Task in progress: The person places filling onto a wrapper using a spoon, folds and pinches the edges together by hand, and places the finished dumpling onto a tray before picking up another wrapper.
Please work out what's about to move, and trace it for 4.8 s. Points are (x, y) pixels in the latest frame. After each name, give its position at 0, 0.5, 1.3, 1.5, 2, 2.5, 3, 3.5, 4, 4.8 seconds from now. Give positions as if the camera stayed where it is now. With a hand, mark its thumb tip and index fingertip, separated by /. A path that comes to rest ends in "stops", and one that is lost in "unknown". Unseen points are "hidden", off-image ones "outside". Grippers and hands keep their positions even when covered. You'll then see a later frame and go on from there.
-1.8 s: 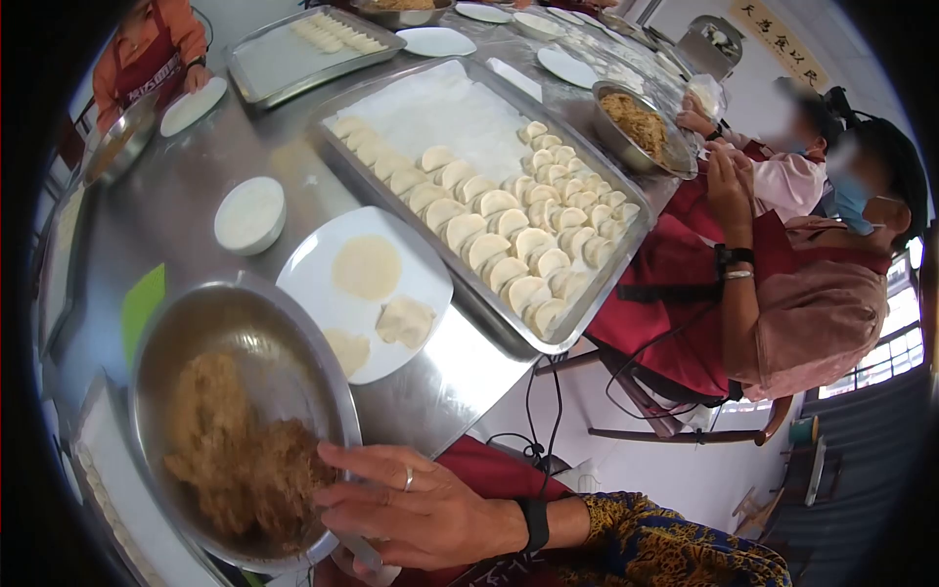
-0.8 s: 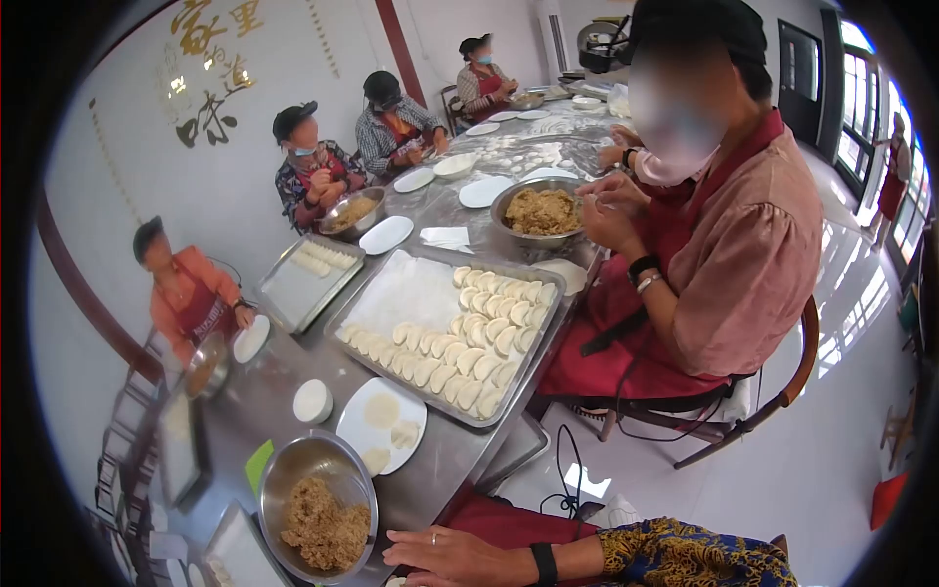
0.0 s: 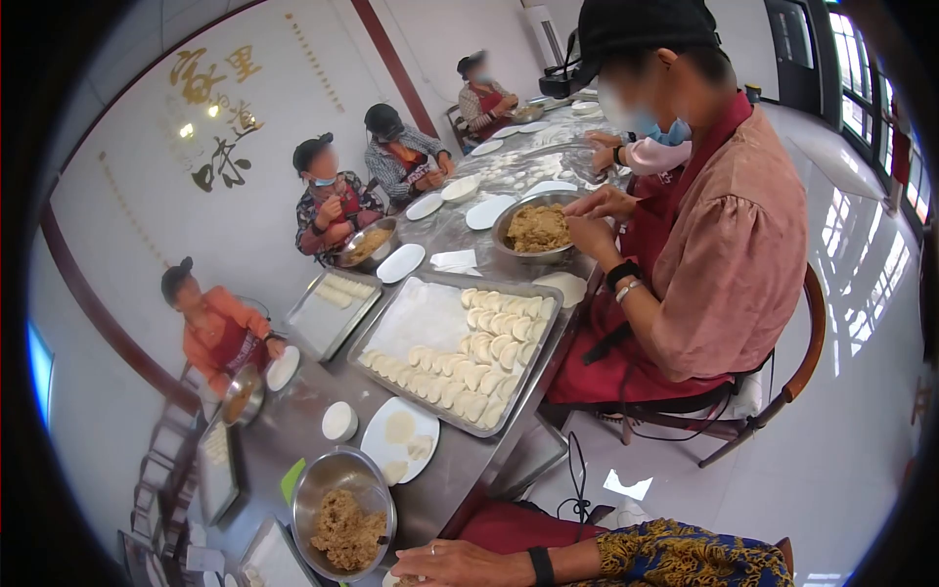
dumpling (wrapper with filling): (390, 580) outside outside outside outside outside outside outside outside outside
left hand: outside/(392, 573) outside/(375, 571) outside/(366, 586) outside/(367, 581) outside/(371, 577) outside/(381, 575) outside/(374, 580) outside/(363, 583) outside/(371, 576) outside/(385, 572)
right hand: outside/(401, 577) (398, 578)/(384, 564) outside/(372, 585) outside/(378, 583) outside outside outside/(371, 579) outside (384, 583)/(380, 581) (394, 580)/(390, 583)

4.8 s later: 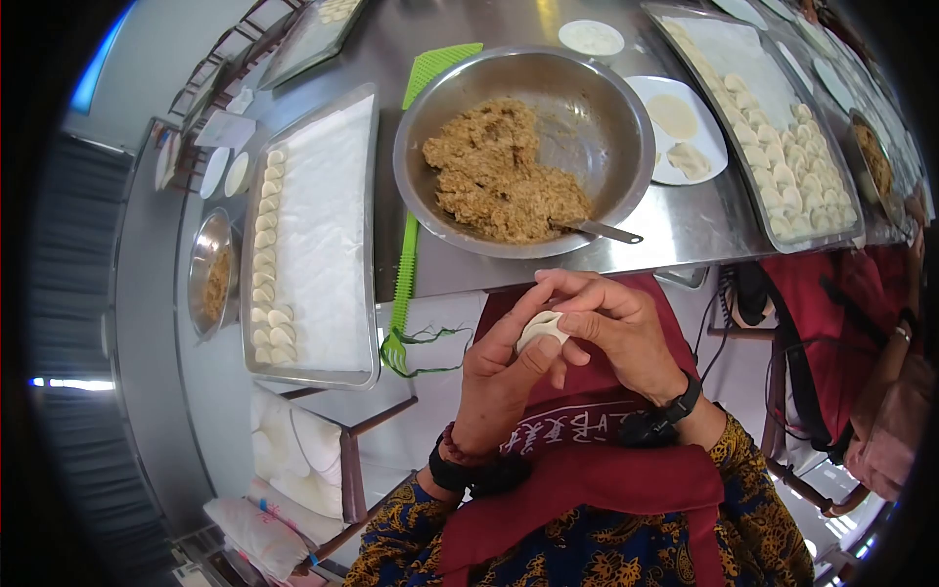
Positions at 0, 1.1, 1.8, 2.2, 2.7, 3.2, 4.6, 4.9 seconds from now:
dumpling (wrapper with filling): (541, 329) (544, 346) (540, 348) (537, 350) (540, 358) (543, 346) (548, 337) (545, 345)
left hand: (552, 336)/(548, 281) (499, 301)/(563, 302) (514, 352)/(550, 317) (522, 351)/(548, 321) (533, 356)/(558, 336) (524, 338)/(559, 322) (512, 310)/(568, 306) (518, 318)/(563, 315)
right hand: (569, 316)/(555, 313) (562, 334)/(557, 332) (557, 346)/(556, 334) (559, 348)/(553, 342) (552, 352)/(540, 342) (553, 345)/(547, 331) stops

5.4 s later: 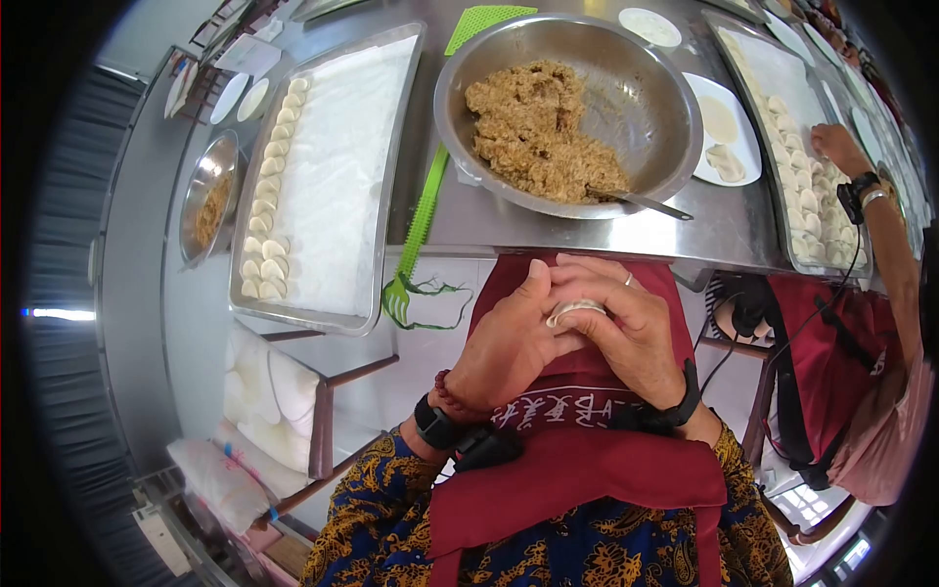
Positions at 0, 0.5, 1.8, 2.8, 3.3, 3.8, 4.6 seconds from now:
dumpling (wrapper with filling): (575, 311) (588, 283) (593, 325) (582, 321) (576, 319) (579, 323) (585, 313)
left hand: (545, 270)/(588, 273) (563, 277)/(603, 281) (538, 261)/(596, 277) (531, 259)/(598, 275) (527, 260)/(589, 272) (537, 265)/(593, 272) (555, 289)/(588, 279)
right hand: (574, 311)/(562, 288) (590, 284)/(586, 278) (581, 312)/(569, 304) (580, 319)/(567, 307) (589, 304)/(574, 304) (590, 308)/(573, 301) (587, 318)/(578, 284)

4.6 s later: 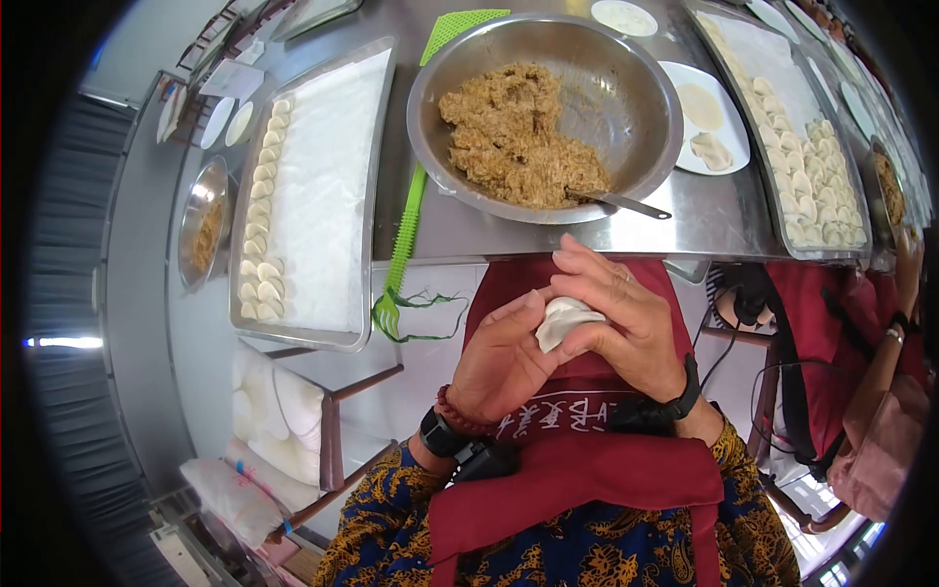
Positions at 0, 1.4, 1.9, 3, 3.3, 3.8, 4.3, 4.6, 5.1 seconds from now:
dumpling (wrapper with filling): (566, 320) (557, 340) (545, 362) (581, 338) (632, 324) (805, 142) (774, 51) (758, 66) (753, 72)
left hand: (535, 297)/(569, 284) (518, 280)/(578, 285) (524, 289)/(580, 300) (532, 278)/(571, 300) (537, 269)/(593, 311) (516, 272)/(554, 287) (467, 307)/(496, 309) (466, 304)/(494, 310) (473, 299)/(500, 304)
right hand: (568, 325)/(557, 292) (563, 339)/(555, 327) (557, 366)/(553, 353) (585, 334)/(571, 330) (613, 314)/(597, 303) (787, 142)/(773, 136) (767, 40)/(764, 42) (756, 58)/(752, 58) (750, 69)/(745, 66)

